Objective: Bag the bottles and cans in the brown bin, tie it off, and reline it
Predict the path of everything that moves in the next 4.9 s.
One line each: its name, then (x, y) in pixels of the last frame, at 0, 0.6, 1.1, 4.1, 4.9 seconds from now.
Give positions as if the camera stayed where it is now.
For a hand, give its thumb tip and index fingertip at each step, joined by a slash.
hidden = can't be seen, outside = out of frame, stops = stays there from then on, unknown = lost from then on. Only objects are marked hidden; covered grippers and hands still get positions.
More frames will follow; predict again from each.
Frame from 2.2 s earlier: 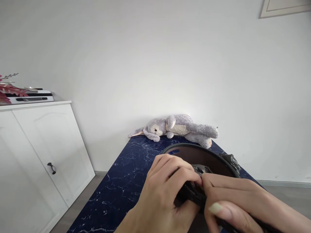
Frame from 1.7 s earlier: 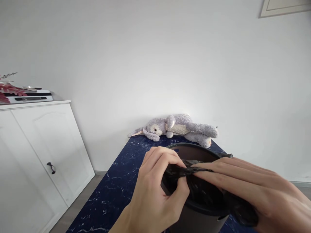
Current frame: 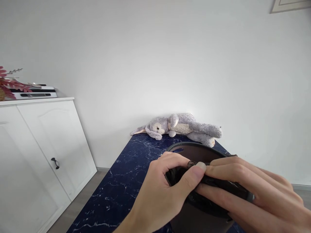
filled black trash bag: (204, 188) (199, 185) (200, 182) (194, 182) (198, 187)
left hand: (202, 163)/(203, 177) (186, 154)/(189, 156) (175, 145)/(174, 143) (170, 139)/(171, 149) (194, 159)/(195, 167)
right hand: (219, 199)/(200, 193) (214, 185)/(192, 191) (212, 183)/(197, 162) (208, 179)/(209, 175) (198, 183)/(209, 197)

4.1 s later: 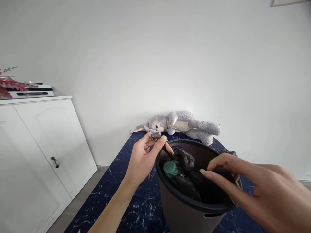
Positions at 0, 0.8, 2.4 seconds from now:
brown plastic bin: (197, 193) (197, 193) (173, 188)
filled black trash bag: (190, 178) (193, 183) (306, 229)
left hand: (166, 136)/(168, 147) (188, 156)/(190, 163) (154, 156)/(164, 140)
right hand: (204, 175)/(205, 171) (194, 179)/(205, 192) outside

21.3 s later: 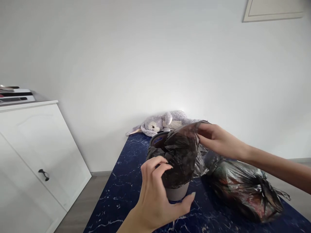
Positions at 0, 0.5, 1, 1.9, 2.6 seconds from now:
brown plastic bin: (174, 172) (174, 172) (174, 172) (179, 151) (219, 142)
empty black bin liner: (176, 154) (178, 153) (174, 156) (181, 141) (221, 134)
left hand: (182, 185)/(170, 167) (147, 132)/(146, 137) (152, 153)/(150, 154) (168, 192)/(161, 167) (164, 185)/(162, 175)
right hand: (188, 136)/(179, 133) (177, 115)/(173, 119) unknown

